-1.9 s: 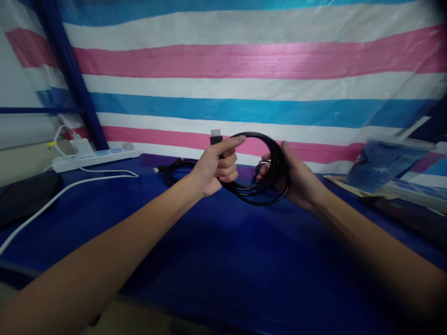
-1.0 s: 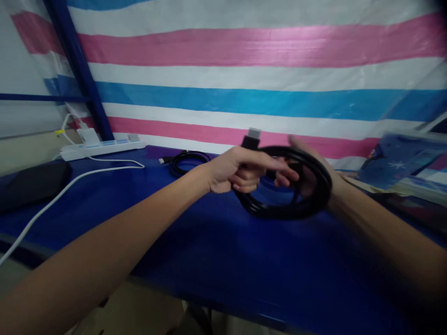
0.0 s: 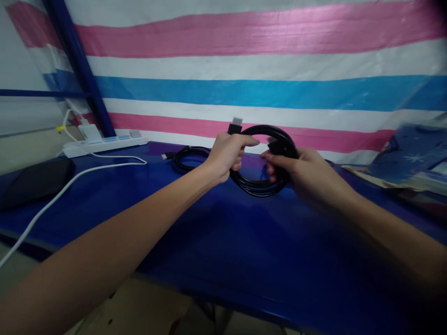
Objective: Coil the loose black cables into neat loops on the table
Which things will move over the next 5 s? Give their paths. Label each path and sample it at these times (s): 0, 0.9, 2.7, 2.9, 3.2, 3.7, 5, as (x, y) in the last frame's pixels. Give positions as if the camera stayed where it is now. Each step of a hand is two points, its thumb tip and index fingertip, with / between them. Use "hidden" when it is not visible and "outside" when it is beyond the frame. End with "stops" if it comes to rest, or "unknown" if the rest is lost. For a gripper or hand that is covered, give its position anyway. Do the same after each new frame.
black HDMI cable: (263, 160) (283, 169) (281, 165) (302, 162) (259, 136) (273, 161) (272, 167)
left hand: (261, 139)/(240, 145) (299, 174)/(309, 177) (288, 162)/(274, 165) (292, 155)/(275, 160) (252, 117)/(231, 131) (279, 129)/(260, 146) (279, 118)/(277, 149)
right hand: (262, 152)/(269, 162) (276, 161)/(286, 168) (304, 165)/(294, 170) (340, 100)/(323, 167) (290, 130)/(282, 136) (275, 149)/(278, 114) (299, 129)/(276, 124)

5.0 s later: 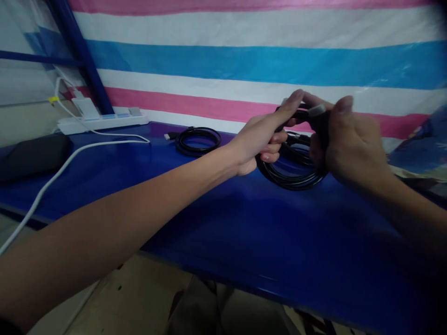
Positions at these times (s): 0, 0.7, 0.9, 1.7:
black HDMI cable: (292, 147) (287, 158) (293, 166) (272, 151)
left hand: (314, 80)/(302, 124) (318, 118)/(302, 137) (332, 150)/(321, 159) (280, 136)/(276, 133)
right hand: (337, 96)/(301, 96) (303, 157)/(292, 153) unknown

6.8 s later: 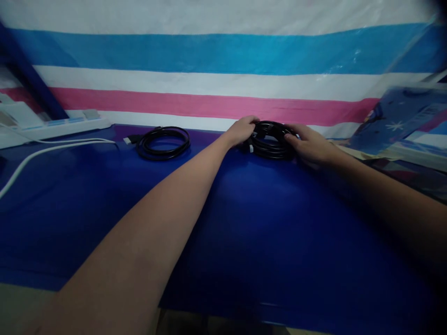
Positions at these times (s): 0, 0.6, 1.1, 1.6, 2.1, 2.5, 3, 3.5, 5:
black HDMI cable: (272, 137) (271, 136) (267, 130) stops
black HDMI cable: (163, 142) (163, 142) (163, 142) (151, 141) (157, 150) (203, 150) (201, 161) (202, 166) (211, 153)
left hand: (255, 126)/(262, 123) (255, 117)/(258, 113) (253, 116)/(254, 114) (206, 141)/(197, 132) (189, 153)/(193, 144) (238, 114)/(248, 115) (206, 137)/(215, 133) (225, 150)/(221, 153) (249, 162)/(295, 147)
right hand: (283, 135)/(275, 129) (291, 126)/(286, 118) (298, 113)/(297, 99) (247, 131)/(238, 113) (203, 157)/(203, 147) (214, 159)/(207, 140) (229, 165)/(216, 157) (219, 138)/(218, 150) unknown

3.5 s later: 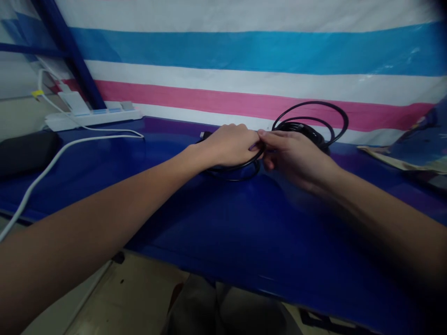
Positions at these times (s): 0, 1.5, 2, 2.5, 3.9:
black HDMI cable: (232, 160) (251, 147) (249, 135) (246, 142) (248, 158)
left hand: (258, 146)/(251, 150) (289, 158)/(342, 147) (276, 176)/(322, 169) (248, 136)/(256, 137) (239, 166)/(224, 158)

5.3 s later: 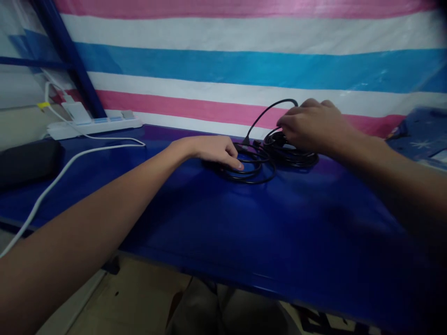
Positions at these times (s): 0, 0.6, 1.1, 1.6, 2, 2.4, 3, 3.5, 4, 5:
black HDMI cable: (288, 140) (293, 145) (299, 142) (301, 145) (297, 145) (300, 146) (292, 143) stops
black HDMI cable: (243, 163) (245, 162) (253, 169) (253, 169) (253, 169) (253, 169) (236, 173) (226, 167) (219, 168) (245, 165)
left hand: (244, 169)/(222, 165) (247, 167)/(238, 166) (279, 140)/(274, 141) (286, 141)/(285, 137) (287, 137)/(285, 126) (295, 133)/(298, 126) (249, 178)/(222, 176) (227, 160)/(229, 158) (249, 178)/(241, 174) (272, 163)/(258, 174)
right hand: (285, 125)/(283, 127) (318, 146)/(314, 148) (323, 143)/(317, 136) (320, 149)/(316, 156) (327, 145)/(327, 155) (339, 130)/(332, 136) (260, 157)/(256, 148) (253, 165)/(248, 163) (253, 158)/(253, 150) (273, 145)/(268, 147)

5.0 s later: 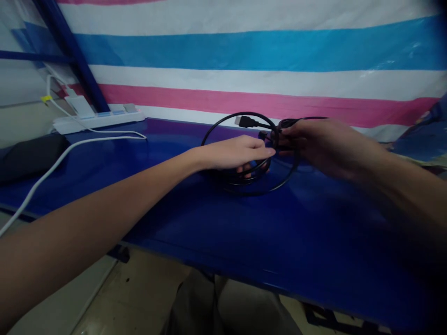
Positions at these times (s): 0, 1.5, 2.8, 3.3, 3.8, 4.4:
black HDMI cable: (250, 156) (263, 133) (287, 125) (272, 126) (266, 132) (276, 145)
left hand: (280, 153)/(264, 166) (253, 118)/(257, 121) (268, 103)/(270, 119) (261, 93)/(263, 115) unknown
right hand: (281, 133)/(275, 137) (250, 161)/(245, 120) (269, 132)/(258, 123) (288, 112)/(272, 112) (315, 90)/(280, 100) (288, 104)/(292, 121)

